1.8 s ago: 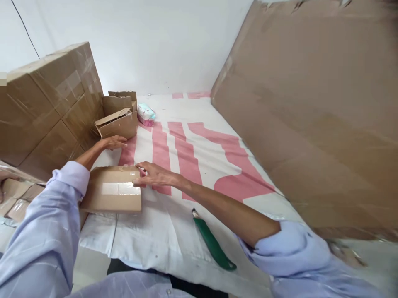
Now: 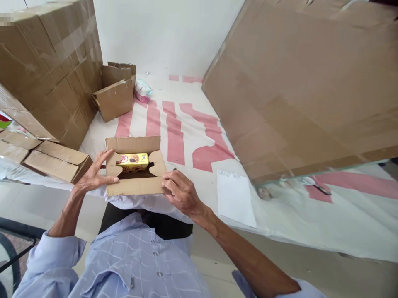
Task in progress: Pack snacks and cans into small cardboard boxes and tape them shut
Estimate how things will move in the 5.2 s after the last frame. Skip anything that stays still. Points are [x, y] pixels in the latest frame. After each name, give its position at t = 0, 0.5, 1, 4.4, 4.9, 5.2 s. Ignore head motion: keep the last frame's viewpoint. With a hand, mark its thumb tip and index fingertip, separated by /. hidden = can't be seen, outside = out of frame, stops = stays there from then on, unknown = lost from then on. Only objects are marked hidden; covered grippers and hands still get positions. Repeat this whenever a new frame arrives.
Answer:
left hand: [118, 177]/[115, 150] [122, 174]/[114, 149] [106, 167]/[112, 159] unknown
right hand: [167, 185]/[162, 189] [161, 187]/[158, 187] [158, 167]/[153, 169] [280, 177]/[282, 174] [273, 184]/[261, 185] [269, 188]/[259, 193]

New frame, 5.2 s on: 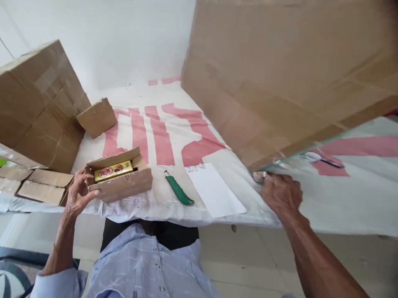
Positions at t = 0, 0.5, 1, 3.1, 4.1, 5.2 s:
small cardboard box with flaps: [119, 176] [126, 180] [128, 178] [123, 180] [123, 180] [112, 129]
yellow snack box: [114, 171] [114, 171] hidden [106, 137] [111, 130] [99, 112]
left hand: [98, 190]/[93, 179] [106, 202]/[98, 189] [107, 203]/[99, 187] [95, 138]/[98, 140] [101, 134]/[101, 123] [95, 113]/[95, 110]
right hand: [270, 178]/[261, 185] [216, 167]/[213, 167] unknown

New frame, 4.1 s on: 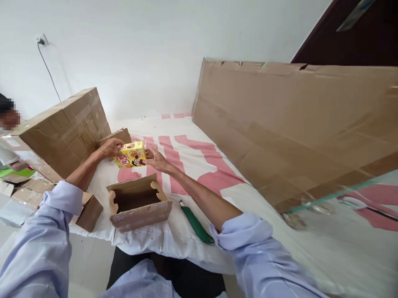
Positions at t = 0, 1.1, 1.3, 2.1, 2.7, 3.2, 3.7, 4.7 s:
small cardboard box with flaps: [139, 204] [131, 152] [126, 150] [124, 147] [125, 141] [121, 142] stops
yellow snack box: [131, 154] [120, 136] [120, 134] [107, 141] hidden hidden hidden hidden
green utility knife: [197, 224] [197, 224] [197, 224] [197, 224] [197, 224] [197, 224] [195, 220] [172, 200]
small cardboard box with notched flaps: [86, 211] [86, 211] [86, 211] [86, 211] [86, 211] [86, 211] [86, 211] [130, 208]
left hand: [122, 156]/[123, 147] [116, 137]/[116, 135] [116, 135]/[116, 134] [116, 132]/[115, 131] [128, 148]/[130, 148] [123, 150]/[123, 143] [71, 210]/[85, 181] [110, 218]/[104, 201]
right hand: [138, 161]/[140, 152] [142, 144]/[146, 148] [138, 140]/[138, 144] [133, 135]/[132, 137] [140, 134]/[142, 131] [191, 209]/[192, 207] [195, 227]/[199, 224] [175, 201]/[176, 205]

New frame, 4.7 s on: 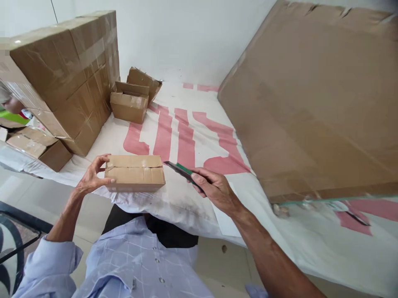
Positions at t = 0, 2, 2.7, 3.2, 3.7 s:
green utility knife: [185, 172] [185, 159] [189, 182] [190, 193] [190, 193]
left hand: [115, 180]/[108, 163] [116, 182]/[115, 160] [109, 166]/[114, 155] [115, 172]/[116, 159] [115, 168]/[116, 156]
right hand: [189, 174]/[185, 177] [181, 159]/[184, 161] [157, 173]/[152, 169] [148, 172]/[148, 178] [150, 176]/[145, 180]

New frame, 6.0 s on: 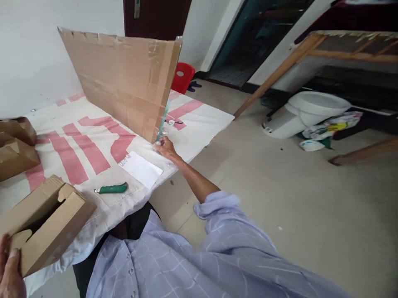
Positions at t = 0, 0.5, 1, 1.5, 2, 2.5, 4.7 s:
small cardboard box with notched flaps: hidden [46, 226] [47, 233] [48, 240] [61, 234] [70, 231] [60, 221]
green can: hidden hidden [45, 237] [45, 237] [54, 243] [61, 241] outside
right hand: [154, 146]/[156, 142] [147, 151]/[148, 144] [134, 168]/[133, 166] [77, 250]/[79, 243] [73, 233]/[66, 229] [81, 231]/[64, 225] outside

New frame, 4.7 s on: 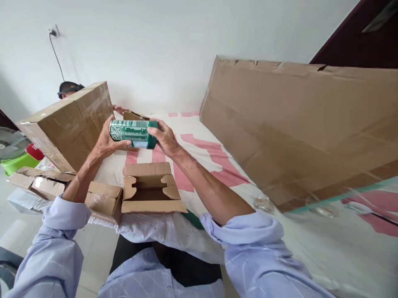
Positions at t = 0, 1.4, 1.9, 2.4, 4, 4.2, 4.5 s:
small cardboard box with notched flaps: [151, 190] [133, 158] [115, 153] [120, 144] stops
green can: [133, 134] [117, 154] hidden hidden [138, 138] [138, 138] hidden
small taped cardboard box: [103, 203] [103, 203] [103, 203] [103, 203] [105, 197] [118, 199] [139, 201]
left hand: [128, 142]/[117, 119] [124, 146]/[122, 143] unknown
right hand: [147, 129]/[146, 123] [149, 156]/[151, 159] [132, 155]/[134, 156] [137, 165]/[138, 161] [119, 219]/[126, 182] [135, 220]/[140, 183] [163, 221]/[162, 186]

